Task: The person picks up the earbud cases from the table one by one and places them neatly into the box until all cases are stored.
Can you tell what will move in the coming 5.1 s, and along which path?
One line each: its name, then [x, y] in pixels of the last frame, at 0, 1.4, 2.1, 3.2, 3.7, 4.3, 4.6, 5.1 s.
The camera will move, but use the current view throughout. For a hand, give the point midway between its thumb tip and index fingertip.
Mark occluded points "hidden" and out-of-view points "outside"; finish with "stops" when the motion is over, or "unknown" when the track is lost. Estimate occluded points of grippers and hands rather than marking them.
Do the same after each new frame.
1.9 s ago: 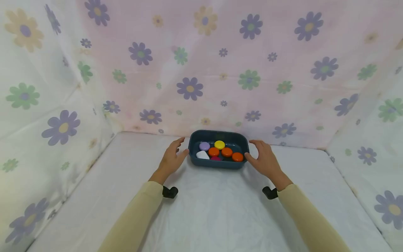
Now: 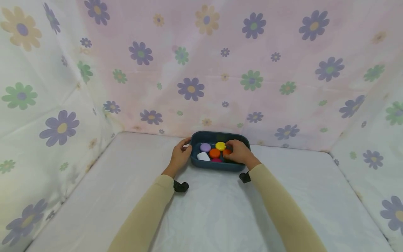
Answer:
round orange earbud case: [227, 153] [227, 153] [227, 153] [227, 149] [224, 152] [214, 162] [208, 168] [203, 177]
right hand: [220, 151] [220, 153] [220, 152] [219, 149] [216, 151] [207, 161] [201, 169] [196, 178]

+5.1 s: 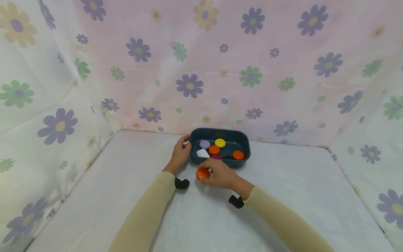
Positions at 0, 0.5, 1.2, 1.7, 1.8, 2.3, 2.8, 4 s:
right hand: [195, 175] [194, 179] [193, 180] [193, 177] [193, 175] [203, 156] [217, 152] [223, 158]

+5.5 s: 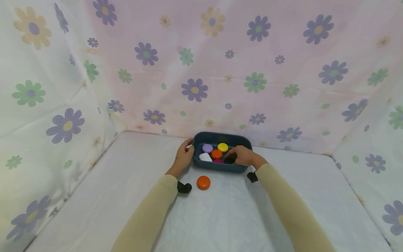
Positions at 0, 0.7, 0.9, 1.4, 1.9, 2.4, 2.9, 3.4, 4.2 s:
round black earbud case: [230, 160] [229, 158] [229, 158] [231, 155] [231, 153] [228, 159] [221, 171] [219, 181] [217, 184]
right hand: [225, 162] [223, 159] [223, 158] [224, 154] [224, 152] [221, 159] [214, 172] [211, 181] [209, 186]

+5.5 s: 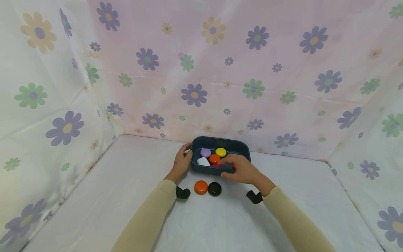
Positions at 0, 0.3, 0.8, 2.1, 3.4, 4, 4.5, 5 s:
round orange earbud case: [238, 164] [238, 164] [238, 164] [237, 165] [235, 160] [236, 157] [239, 164] [239, 175]
right hand: [216, 170] [221, 163] [227, 162] [230, 164] [227, 161] [226, 158] [229, 166] [229, 179]

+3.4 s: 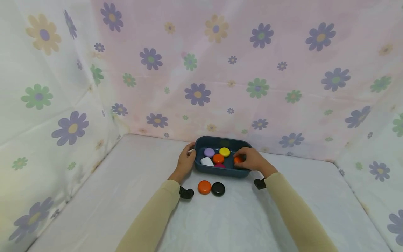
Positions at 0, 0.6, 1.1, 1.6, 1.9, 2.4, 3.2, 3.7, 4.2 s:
round orange earbud case: [239, 160] [240, 157] [243, 164] [242, 176] [240, 182] [235, 187] [232, 189] stops
right hand: [230, 161] [230, 158] [233, 166] [233, 179] [229, 185] [225, 189] [221, 192] [221, 190] [220, 172]

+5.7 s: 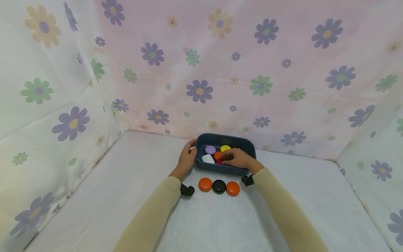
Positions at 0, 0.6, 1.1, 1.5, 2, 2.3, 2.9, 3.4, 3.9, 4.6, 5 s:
round magenta earbud case: [220, 162] [221, 163] [221, 163] [223, 164] [224, 163] [224, 164] [225, 163] [226, 161] [227, 159] [233, 158] [238, 163]
right hand: [217, 161] [217, 163] [218, 164] [220, 164] [221, 164] [220, 164] [221, 163] [220, 162] [222, 159] [227, 158] [231, 163]

